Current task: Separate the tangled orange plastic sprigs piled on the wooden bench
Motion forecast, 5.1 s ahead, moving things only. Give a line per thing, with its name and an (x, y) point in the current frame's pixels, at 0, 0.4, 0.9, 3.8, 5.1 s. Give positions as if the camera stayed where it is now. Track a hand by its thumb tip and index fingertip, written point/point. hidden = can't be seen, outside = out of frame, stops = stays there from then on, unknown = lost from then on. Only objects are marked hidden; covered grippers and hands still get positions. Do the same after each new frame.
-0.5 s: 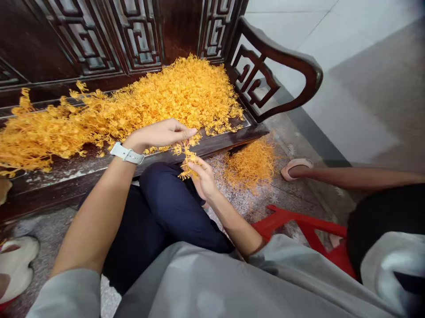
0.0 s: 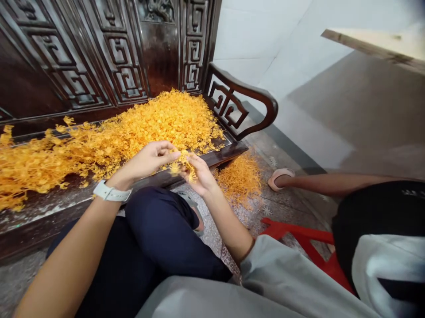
orange plastic sprig: (182, 164) (174, 162) (173, 161) hidden (120, 113)
left hand: (184, 159)/(177, 159) (166, 136)/(166, 131) (185, 156)/(179, 159) unknown
right hand: (184, 157)/(187, 156) (190, 148)/(189, 151) (181, 119)/(196, 133) (139, 83)/(163, 97) (164, 88)/(167, 105)

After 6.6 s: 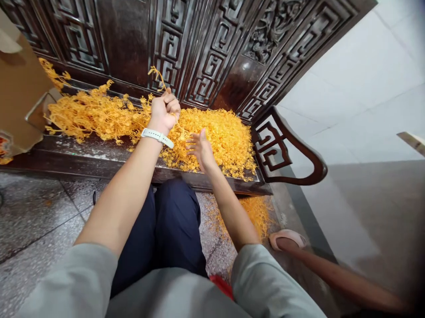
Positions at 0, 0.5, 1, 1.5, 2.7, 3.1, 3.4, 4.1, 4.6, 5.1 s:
orange plastic sprig: (163, 88) (146, 95) (172, 91) hidden hidden hidden hidden hidden hidden hidden
orange plastic sprig: hidden hidden hidden hidden hidden hidden hidden hidden (173, 96) (169, 133)
left hand: (169, 96)/(165, 91) (157, 98)/(151, 93) (175, 102)/(171, 96) unknown
right hand: (200, 127)/(191, 134) (162, 181)/(164, 189) (192, 139)/(189, 144) (211, 175)/(203, 182) (228, 216)/(226, 217) (229, 216)/(228, 218) (207, 202)/(205, 198) (182, 137)/(186, 133) (182, 88)/(184, 95) (178, 135)/(183, 136)

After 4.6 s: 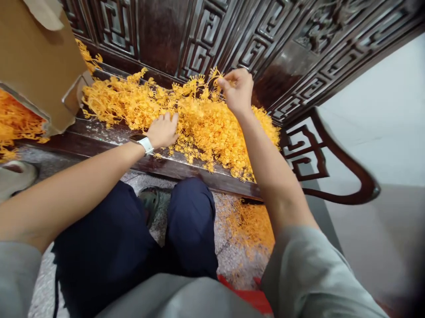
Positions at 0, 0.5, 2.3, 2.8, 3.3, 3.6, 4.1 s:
orange plastic sprig: (207, 87) (197, 127) (355, 111) (318, 127) (250, 150) (235, 164) (232, 160)
left hand: (178, 138)/(178, 117) (179, 126)/(182, 108) (183, 95)/(181, 97) (143, 81)/(122, 62) (270, 143)/(246, 145) (262, 139)/(249, 154) (228, 165)/(206, 162)
right hand: (220, 77)/(220, 86) (207, 130)/(211, 131) (377, 95)/(335, 120) (343, 116)/(329, 129) (278, 147)/(268, 138) (259, 147)/(255, 147) (237, 167)/(246, 173)

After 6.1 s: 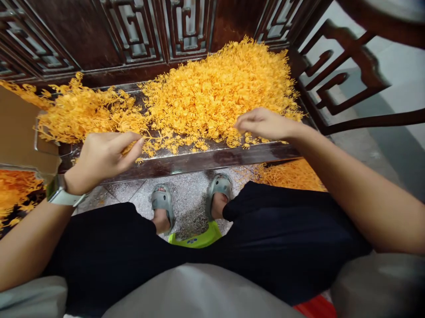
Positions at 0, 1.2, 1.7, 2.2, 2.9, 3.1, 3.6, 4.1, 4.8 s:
orange plastic sprig: (151, 143) (179, 172) (171, 178) (166, 165) (159, 166) (160, 162) (154, 160) (119, 152) (140, 147)
left hand: (141, 146)/(138, 149) (178, 136)/(173, 150) (168, 142)/(155, 165) (171, 153)/(146, 170) (155, 127)/(146, 149) (154, 130)/(143, 153) (137, 115)/(125, 139) (78, 105)/(67, 123) (120, 96)/(119, 116)
right hand: (230, 127)/(244, 134) (170, 123)/(180, 138) (177, 120)/(183, 143) (174, 126)/(192, 146) (164, 152)/(188, 155) (165, 129)/(203, 148) (174, 94)/(217, 127) (288, 30)/(315, 86) (190, 80)/(186, 83)

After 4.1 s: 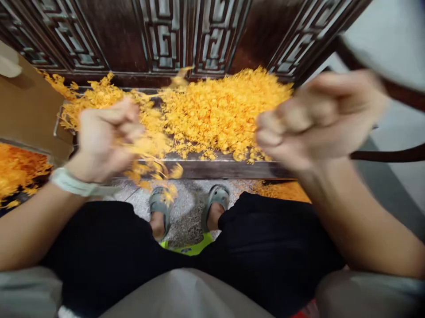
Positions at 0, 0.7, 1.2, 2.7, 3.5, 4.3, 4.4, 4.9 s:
orange plastic sprig: (149, 146) (169, 144) (189, 145) (209, 140) (185, 132) (154, 102) (157, 114) (196, 133)
left hand: (125, 99)/(119, 113) (162, 98)/(160, 115) (193, 122)/(193, 132) (215, 125)/(215, 129) (187, 119)/(187, 117) (163, 97)/(154, 99) (162, 91)/(155, 94) (202, 101)/(198, 109)
right hand: (321, 77)/(330, 117) (225, 95)/(214, 96) (194, 120)/(201, 128) (219, 124)/(212, 114) (224, 132)/(224, 137) (232, 167)/(235, 173) (242, 104)/(242, 111) (194, 130)/(205, 143)

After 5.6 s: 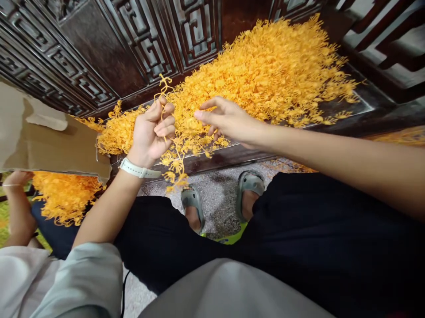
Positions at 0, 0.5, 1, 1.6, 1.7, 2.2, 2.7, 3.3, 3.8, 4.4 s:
orange plastic sprig: (169, 137) (175, 135) (121, 106) (176, 123) (178, 122) (195, 135) (161, 124) (194, 144) (207, 143) (195, 155)
left hand: (166, 96)/(170, 102) (163, 96)/(162, 111) (109, 91)/(108, 106) (181, 103)/(175, 117) (190, 117)/(179, 118) (205, 140)/(196, 147) (188, 126)/(177, 133) (206, 116)/(199, 127) (226, 138)/(207, 153) (213, 149)/(200, 165)
right hand: (193, 113)/(201, 113) (185, 138)/(193, 141) (219, 75)/(218, 81) (186, 116)/(186, 138) (189, 117)/(191, 129) (191, 105)/(214, 121) (279, 10)/(296, 30) (219, 104)/(215, 71) (203, 130)/(231, 127) (288, 23)/(292, 43)

